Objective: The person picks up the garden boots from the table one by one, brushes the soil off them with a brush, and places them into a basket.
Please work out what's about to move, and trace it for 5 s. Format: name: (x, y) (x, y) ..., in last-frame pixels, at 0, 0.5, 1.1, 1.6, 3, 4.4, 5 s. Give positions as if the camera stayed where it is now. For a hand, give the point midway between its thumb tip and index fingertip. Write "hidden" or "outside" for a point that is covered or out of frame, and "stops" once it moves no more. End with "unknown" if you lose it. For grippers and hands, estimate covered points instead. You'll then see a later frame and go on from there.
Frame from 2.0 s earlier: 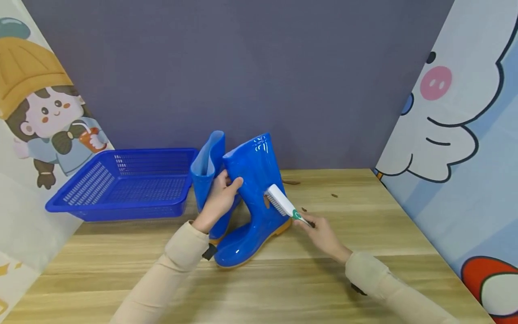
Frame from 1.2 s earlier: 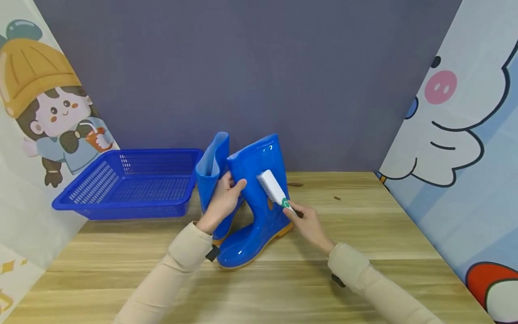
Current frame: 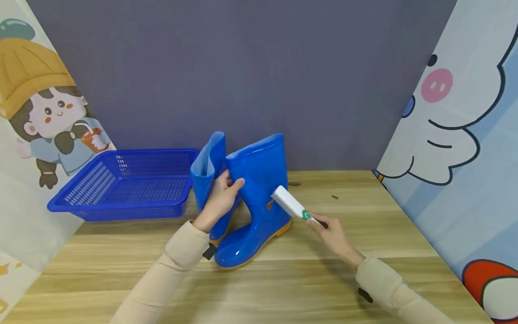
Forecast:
white and green scrub brush: (296, 207) (283, 194) (282, 207) (292, 218) (290, 194) (314, 200) (313, 199)
right hand: (309, 219) (295, 207) (292, 220) (304, 230) (302, 206) (327, 213) (325, 212)

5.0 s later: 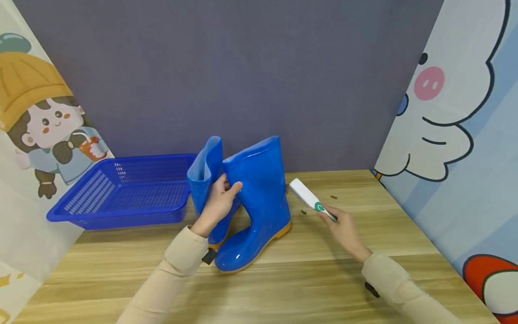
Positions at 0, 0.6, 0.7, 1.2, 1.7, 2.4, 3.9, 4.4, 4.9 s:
blue rubber boot: (261, 204) (262, 204) (261, 205) (261, 204) (265, 204) (295, 208) (299, 200) (293, 199) (288, 202)
white and green scrub brush: (312, 200) (307, 194) (306, 193) (303, 184) (318, 193) (352, 196) (346, 202) (342, 201) (340, 201)
left hand: (240, 177) (240, 178) (240, 178) (241, 177) (252, 176) (288, 171) (322, 158) (308, 149) (297, 151)
right hand: (323, 212) (319, 205) (318, 205) (315, 196) (329, 205) (362, 208) (357, 213) (353, 212) (352, 213)

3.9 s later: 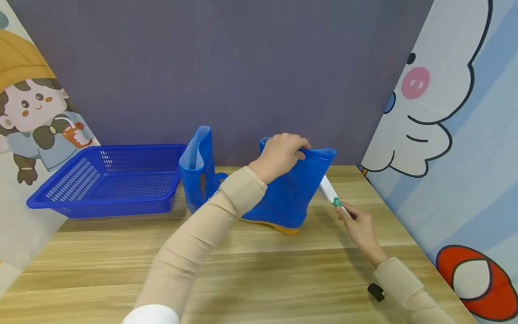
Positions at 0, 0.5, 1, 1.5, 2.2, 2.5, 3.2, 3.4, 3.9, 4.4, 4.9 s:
blue rubber boot: (287, 192) (282, 191) (277, 193) (265, 198) (267, 192) (268, 186) (279, 181) (282, 179) (268, 189) (251, 188) (249, 188)
white and green scrub brush: (333, 195) (329, 194) (327, 194) (322, 195) (319, 195) (321, 195) (315, 196) (314, 196) (313, 195) (303, 195) (307, 195)
left hand: (311, 151) (298, 142) (287, 144) (274, 169) (271, 144) (270, 149) (293, 165) (296, 165) (273, 156) (241, 164) (237, 188)
right hand: (342, 206) (339, 205) (338, 205) (332, 207) (329, 206) (331, 206) (325, 206) (323, 206) (323, 207) (312, 206) (319, 207)

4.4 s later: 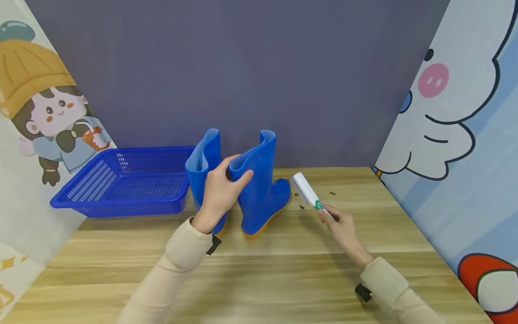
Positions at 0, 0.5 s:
left hand: (248, 166) (244, 190)

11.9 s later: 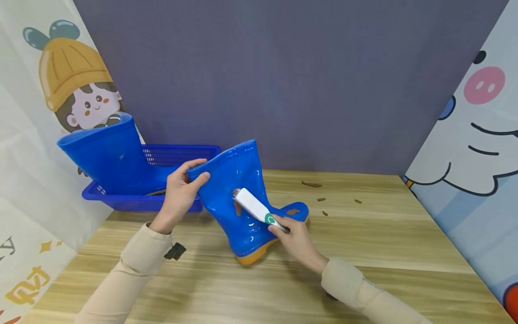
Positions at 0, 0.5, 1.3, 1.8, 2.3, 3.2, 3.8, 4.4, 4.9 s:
white and green scrub brush: (260, 210) (264, 201) (251, 201) (257, 208) (263, 206) (254, 200) (266, 218) (270, 224) (269, 217)
right hand: (272, 223) (277, 213) (263, 212) (269, 220) (276, 218) (267, 213) (280, 229) (285, 234) (285, 227)

